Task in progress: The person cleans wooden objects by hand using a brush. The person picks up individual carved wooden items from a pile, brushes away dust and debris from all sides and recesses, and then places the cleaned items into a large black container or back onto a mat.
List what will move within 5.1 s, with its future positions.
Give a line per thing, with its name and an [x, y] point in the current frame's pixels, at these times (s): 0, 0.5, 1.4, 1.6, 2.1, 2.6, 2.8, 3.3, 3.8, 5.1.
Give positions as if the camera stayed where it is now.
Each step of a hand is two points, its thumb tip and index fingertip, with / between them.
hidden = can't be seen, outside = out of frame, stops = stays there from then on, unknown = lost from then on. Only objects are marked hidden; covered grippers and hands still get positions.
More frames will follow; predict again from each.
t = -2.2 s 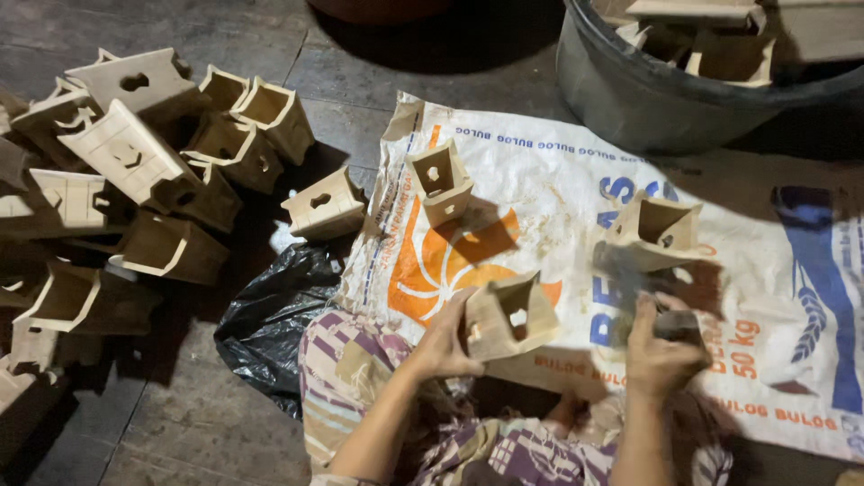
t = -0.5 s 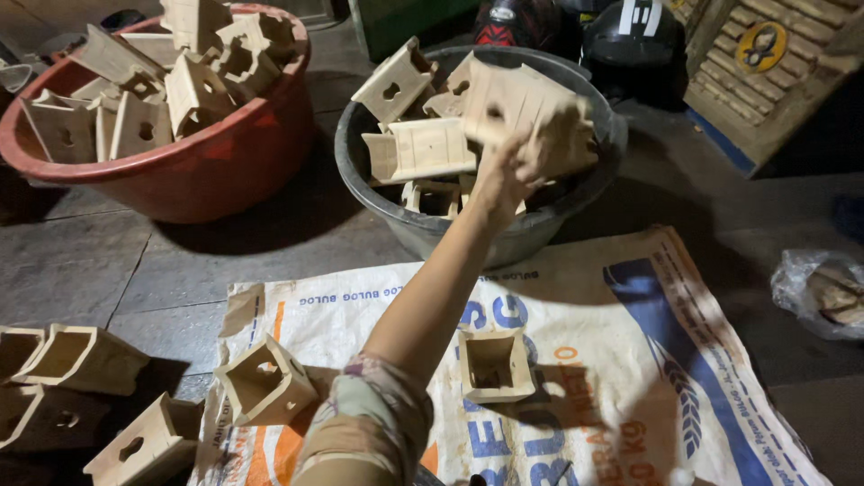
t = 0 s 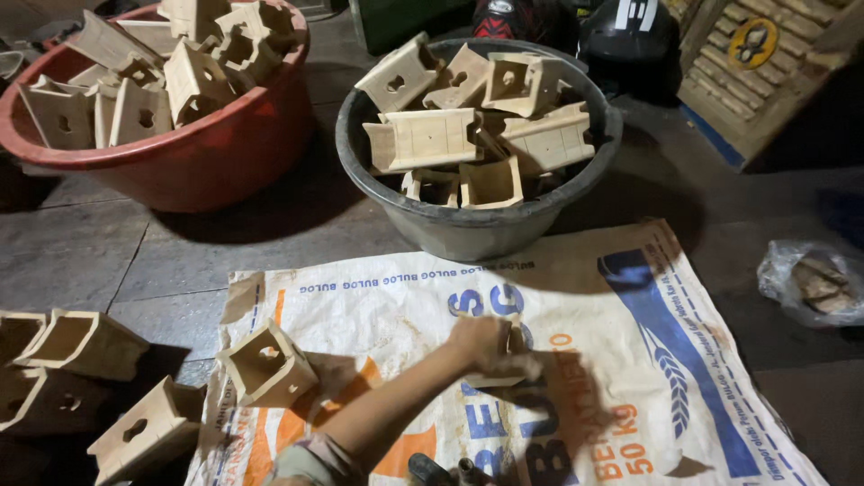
carved wooden holder: [495, 359] [416, 398] [404, 419] [400, 423] [403, 432] [385, 418] [398, 411] [378, 415] [398, 425] [391, 416]
black-handled bristle brush: hidden outside [390, 468] [470, 410] [452, 420] [491, 444] [405, 453] [494, 472] [503, 475] [445, 444]
left hand: [537, 364]/[506, 344] [410, 424]/[415, 392] [351, 414]/[362, 419] [356, 418]/[379, 407] [357, 426]/[390, 410] [336, 418]/[372, 396] [344, 417]/[370, 407] [327, 416]/[359, 396] [342, 405]/[372, 408] [370, 437]/[384, 438]

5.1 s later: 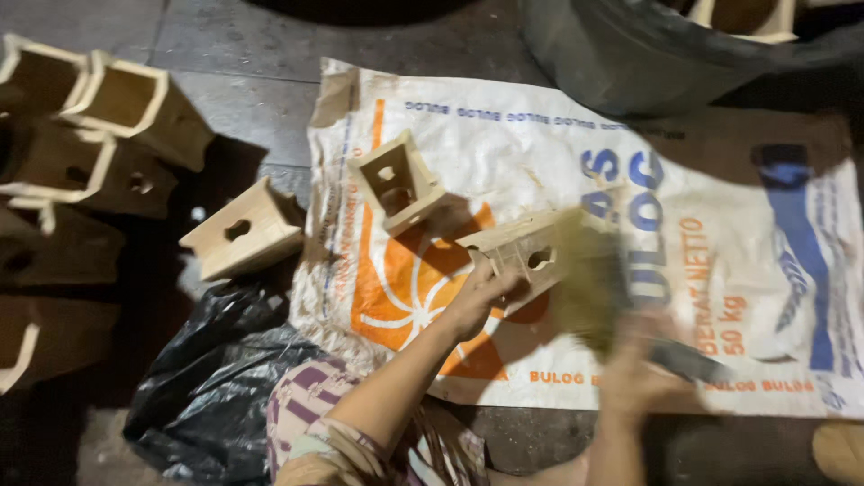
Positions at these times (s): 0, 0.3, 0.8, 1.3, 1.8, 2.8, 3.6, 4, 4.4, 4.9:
carved wooden holder: [521, 259] [512, 255] [504, 253] [519, 257] [519, 260] [507, 250] [500, 261] [509, 258] [522, 265] [513, 258]
black-handled bristle brush: [614, 297] [631, 321] [639, 312] [596, 315] [586, 296] [571, 291] [591, 310] [625, 315] [685, 316] [564, 318]
left hand: [511, 276]/[512, 278] [436, 240]/[500, 237] [478, 255]/[508, 250] [488, 250]/[510, 250] [462, 249]/[512, 241] [487, 266]/[508, 288] [486, 263]/[498, 272] [491, 263]/[503, 275] [478, 250]/[514, 246] [441, 242]/[508, 236]
right hand: [621, 310]/[628, 314] [660, 337]/[661, 336] [654, 335]/[667, 324] [630, 335]/[638, 322] [636, 319]/[651, 316] [590, 313]/[606, 310] [616, 321]/[626, 317] [650, 314]/[659, 312] [707, 324]/[714, 331] [603, 336]/[613, 353]

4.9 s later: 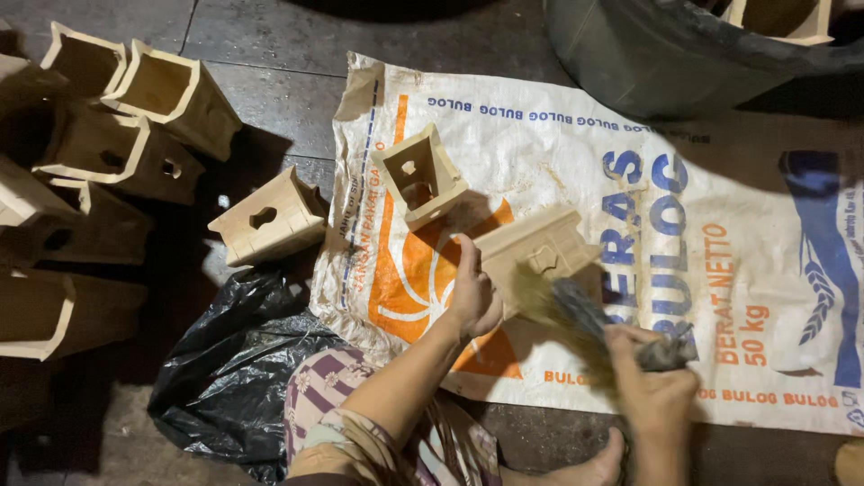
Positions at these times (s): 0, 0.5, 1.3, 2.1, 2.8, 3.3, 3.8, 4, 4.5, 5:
carved wooden holder: [535, 257] [525, 250] [547, 259] [542, 261] [546, 256] [543, 256] [540, 250] [546, 258] [582, 308] [540, 260]
black-handled bristle brush: [583, 319] [634, 341] [642, 297] [606, 310] [598, 311] [651, 348] [683, 333] [630, 298] [675, 349] [642, 316]
left hand: [464, 237]/[530, 235] [466, 237]/[519, 224] [541, 285]/[544, 282] [493, 256]/[515, 308] [487, 255]/[528, 262] [462, 247]/[527, 233] [530, 272]/[531, 263] [543, 292]/[552, 264] [549, 321]/[547, 260] [533, 292]/[531, 239]
right hand: [622, 338]/[632, 356] [651, 344]/[660, 351] [676, 311]/[681, 312] [627, 329]/[633, 329] [626, 325]/[628, 337] [683, 344]/[693, 357] [709, 342]/[723, 358] [664, 317]/[672, 319] [644, 320]/[644, 323] [661, 327]/[671, 319]

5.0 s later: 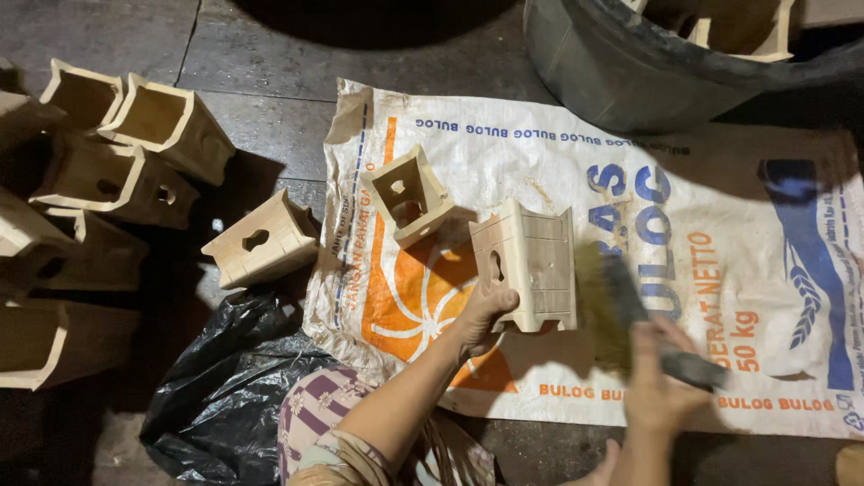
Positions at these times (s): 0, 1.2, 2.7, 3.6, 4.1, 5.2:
carved wooden holder: [527, 266] [547, 299] [523, 276] [515, 269] [517, 285] [513, 283]
black-handled bristle brush: [629, 317] [625, 326] [636, 325] [657, 330] [611, 315] [660, 309]
left hand: [520, 298]/[518, 246] [517, 303]/[530, 276] [476, 258]/[519, 264] [499, 275]/[508, 249] [478, 270]/[491, 267] [481, 281]/[510, 280]
right hand: [648, 327]/[658, 319] [640, 329]/[650, 323] [661, 334]/[663, 331] [666, 336]/[674, 332] [641, 326]/[650, 318] [682, 316]/[688, 317]

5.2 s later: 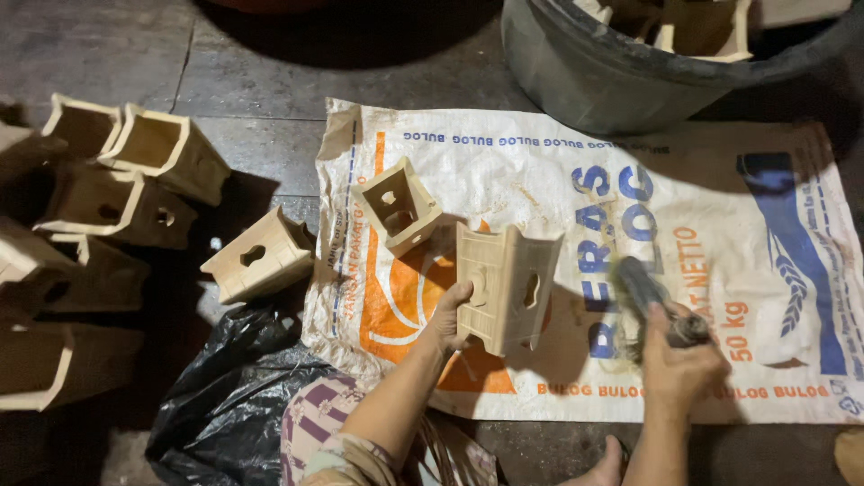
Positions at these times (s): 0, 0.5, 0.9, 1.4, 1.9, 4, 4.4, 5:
carved wooden holder: [505, 288] [504, 291] [493, 268] [485, 258] [555, 302] [559, 304] [551, 312] [532, 354]
black-handled bristle brush: [647, 304] [679, 313] [606, 323] [723, 351] [693, 266] [755, 318] [639, 338] [630, 341]
left hand: [473, 288]/[502, 286] [457, 274]/[496, 279] [455, 264]/[509, 280] [492, 288]/[488, 257] [538, 337]/[513, 259] [532, 357]/[525, 266] [534, 363]/[530, 273] [513, 351]/[541, 296]
right hand: [668, 309]/[675, 310] [711, 316]/[713, 319] [666, 361]/[643, 332] [750, 353]/[767, 386] [716, 271]/[717, 274] [770, 323]/[778, 334] [674, 328]/[673, 338] [693, 350]/[688, 312]

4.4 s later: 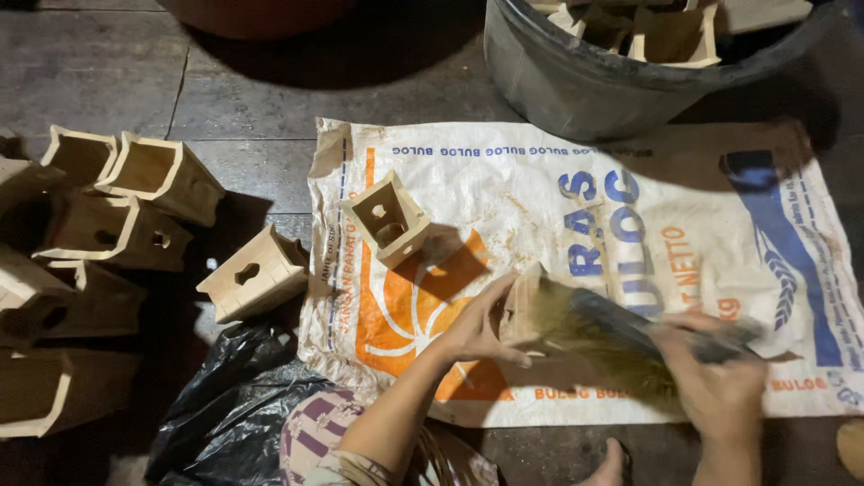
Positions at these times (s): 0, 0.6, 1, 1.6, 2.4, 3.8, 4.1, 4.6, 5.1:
carved wooden holder: [543, 313] [526, 355] [547, 329] [533, 323] [569, 339] [502, 294] [500, 295] [497, 303] [494, 308]
black-handled bristle brush: [629, 335] [623, 339] [627, 315] [606, 316] [671, 336] [708, 361] [584, 351] [697, 382] [691, 440]
left hand: [527, 363]/[521, 276] [506, 353]/[533, 298] [507, 304]/[518, 313] [518, 328]/[503, 264] [532, 324]/[556, 333] [472, 292]/[517, 296] [469, 292]/[517, 291] [498, 323]/[501, 312] [483, 322]/[479, 327]
right hand: [663, 324]/[662, 333] [684, 345]/[677, 308] [643, 317]/[641, 318] [671, 327]/[679, 324] [670, 354]/[677, 356] [730, 375]/[739, 379] [607, 374]/[611, 364] [698, 398]/[714, 407] [671, 473]/[674, 446]

